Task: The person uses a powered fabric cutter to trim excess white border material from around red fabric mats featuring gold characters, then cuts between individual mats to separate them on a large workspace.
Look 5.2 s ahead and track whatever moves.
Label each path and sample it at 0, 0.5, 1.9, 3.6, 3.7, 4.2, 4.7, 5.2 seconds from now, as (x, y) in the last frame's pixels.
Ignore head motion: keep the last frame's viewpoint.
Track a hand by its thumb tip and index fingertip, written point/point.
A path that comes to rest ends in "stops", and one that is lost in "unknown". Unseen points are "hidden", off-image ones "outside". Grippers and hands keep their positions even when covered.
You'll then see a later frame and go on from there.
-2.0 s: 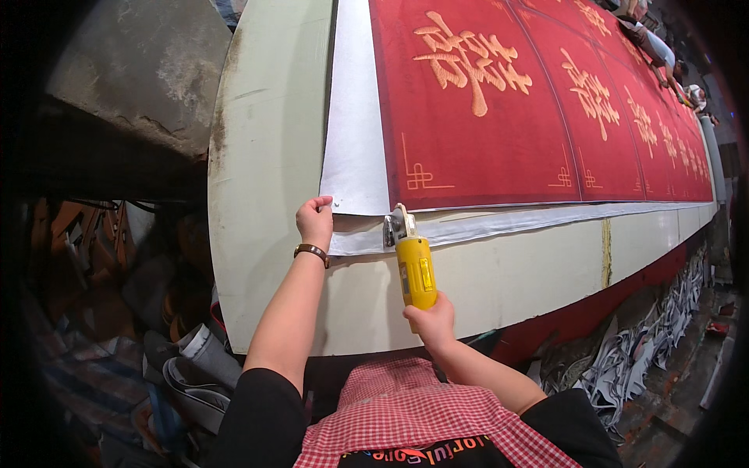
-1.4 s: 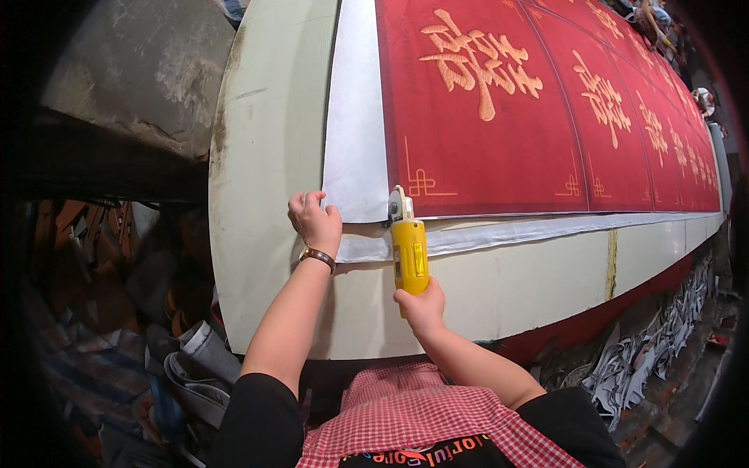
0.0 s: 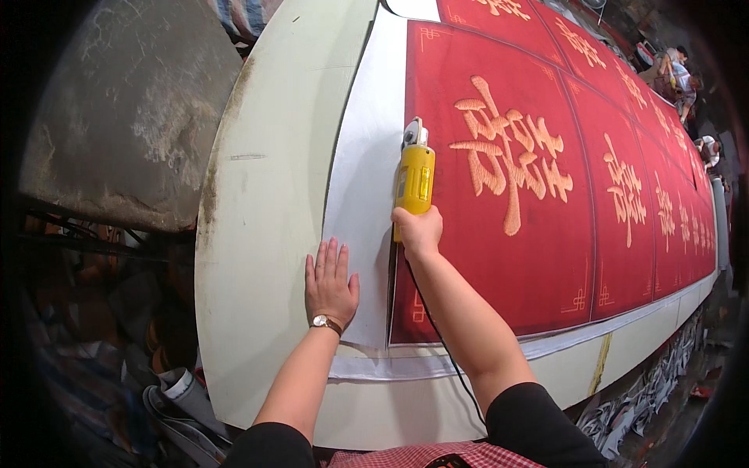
yellow powered fabric cutter: (414, 174) (415, 110) (430, 27) (496, 175) stops
wide white fabric strip: (366, 175) (366, 175) (366, 175) (307, 219) (300, 218) (230, 274) (318, 294) (520, 275)
long narrow white fabric strip: (550, 344) (550, 344) (550, 344) (550, 344) (550, 344) (550, 344) (626, 344) (679, 331)
left hand: (353, 276)/(342, 246) (351, 284)/(341, 252) (350, 305)/(340, 272) (351, 387)/(338, 362) (355, 391)/(341, 365) (324, 435)/(285, 427) outside (612, 394)/(612, 377)
right hand: (394, 211)/(407, 210) (399, 145)/(413, 148) (417, 50)/(418, 48) (495, 389)/(502, 376) (508, 381)/(515, 370) (582, 346)/(587, 329) (600, 330)/(601, 325) (668, 381)/(669, 361)

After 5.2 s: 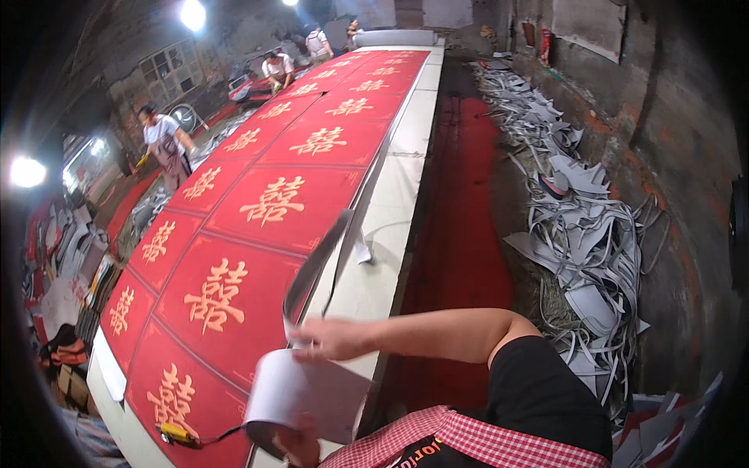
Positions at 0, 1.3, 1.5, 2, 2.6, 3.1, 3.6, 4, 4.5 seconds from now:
wide white fabric strip: (304, 392) (655, 338) (642, 323) (650, 252) hidden hidden hidden hidden hidden
long narrow white fabric strip: (316, 263) (596, 196) (537, 183) hidden hidden hidden hidden hidden hidden
red mat sheet with gold characters: (252, 240) (252, 240) (252, 240) (252, 240) (252, 240) (252, 240) (252, 240) (252, 240) (228, 288)
left hand: (311, 424)/(297, 418) (565, 318)/(559, 314) (559, 327)/(554, 324) (519, 352)/(509, 349) (461, 385)/(451, 386) (383, 448)/(378, 451) outside outside outside
right hand: (302, 351)/(300, 330) (663, 320)/(662, 324) (649, 311)/(650, 309) (650, 252)/(651, 248) (532, 335)/(528, 330) (437, 349)/(431, 344) (356, 358)/(357, 358) (345, 290)/(344, 291) (313, 287)/(321, 294)

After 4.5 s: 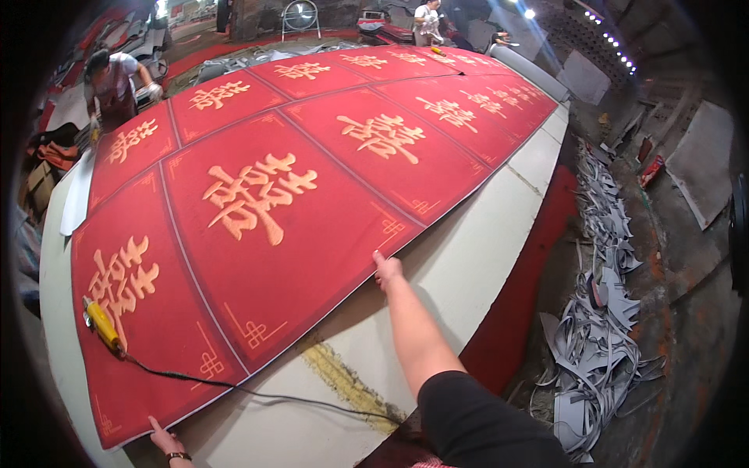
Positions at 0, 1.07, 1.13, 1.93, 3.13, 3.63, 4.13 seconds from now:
yellow powered fabric cutter: (103, 326) (103, 326) (103, 326) (103, 325) (304, 420) (289, 410) (259, 376)
left hand: (147, 414)/(159, 423) (177, 439)/(190, 450) (178, 442)/(190, 450) (157, 413)/(140, 416) (147, 409)/(133, 414) unknown
right hand: (372, 250)/(375, 263) (399, 267)/(407, 274) (398, 275)/(410, 274) (124, 351)/(138, 339) (355, 460)/(357, 427) (341, 447)/(343, 413) (312, 418)/(316, 386)

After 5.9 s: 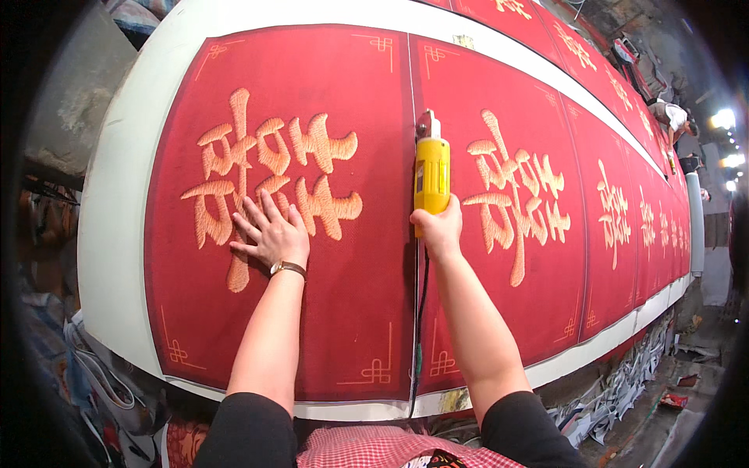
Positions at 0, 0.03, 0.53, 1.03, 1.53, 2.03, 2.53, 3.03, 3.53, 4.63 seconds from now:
yellow powered fabric cutter: (431, 170) (432, 164) (426, 102) (419, 57) (478, 141) (551, 361) (567, 378) (570, 367) (575, 340) (582, 264)
left hand: (289, 208)/(260, 190) (290, 209)/(261, 191) (287, 220)/(258, 198) (286, 227)/(256, 205) (285, 219)/(257, 199) (452, 287)/(448, 265) (502, 322)/(494, 309) (501, 323)/(493, 310) (502, 326)/(494, 313) (511, 260)/(498, 250)
right hand: (416, 213)/(434, 199) (416, 208)/(434, 194) (412, 136)/(428, 128) (408, 82)/(422, 78) (480, 182)/(464, 166) (542, 397)/(542, 374) (560, 405)/(567, 388) (565, 393)/(573, 375) (569, 370)/(575, 353) (578, 293)/(580, 278)

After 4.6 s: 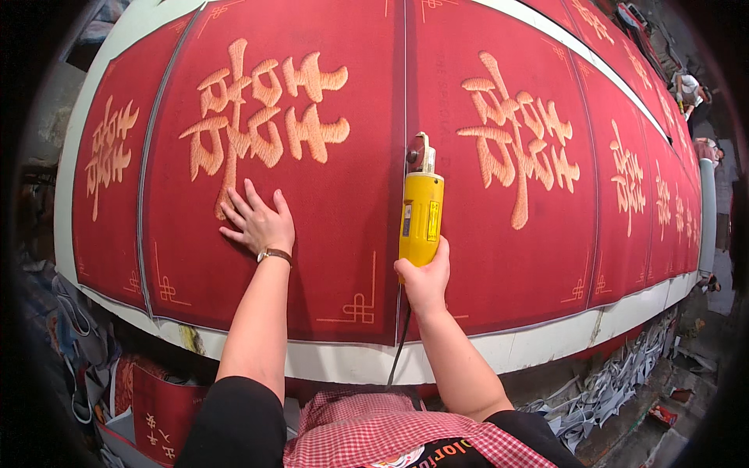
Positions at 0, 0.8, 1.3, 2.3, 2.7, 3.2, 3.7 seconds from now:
yellow powered fabric cutter: (420, 209) (422, 88) (418, 36) (498, 183) (542, 307) (571, 355) (576, 344)
left hand: (275, 195)/(246, 181) (275, 207)/(244, 188) (274, 212)/(244, 192) (273, 207)/(243, 189) (269, 195)/(246, 183) (505, 266)/(492, 244) (506, 271)/(496, 252)
right hand: (402, 258)/(424, 235) (406, 126)/(424, 116) (406, 63)/(424, 59) (502, 223)/(487, 200) (527, 347)/(525, 321) (559, 385)/(566, 366) (569, 373)/(578, 355)

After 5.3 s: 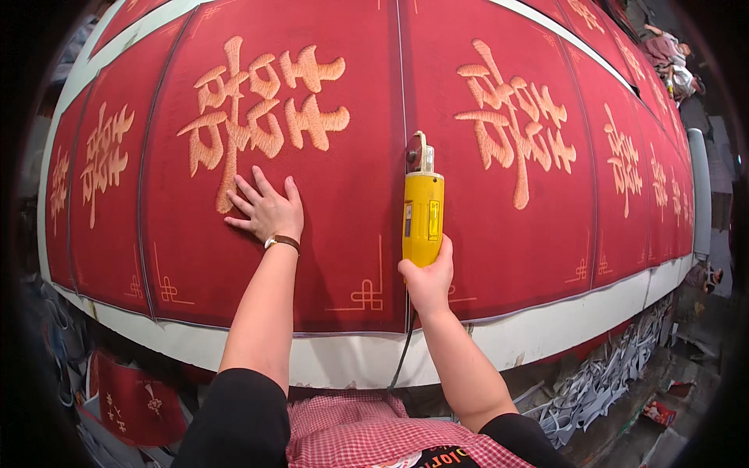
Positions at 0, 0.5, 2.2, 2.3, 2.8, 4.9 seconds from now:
yellow powered fabric cutter: (423, 209) (421, 129) (461, 108) (489, 127) (557, 327) (591, 252)
left hand: (286, 180)/(252, 168) (284, 190)/(252, 174) (286, 201)/(253, 181) (283, 195)/(251, 176) (377, 188)/(356, 173) (516, 190)/(500, 174)
right hand: (405, 258)/(428, 233) (404, 172)/(422, 157) (475, 124)/(461, 111) (495, 170)/(476, 149) (544, 362)/(543, 341) (586, 282)/(592, 264)

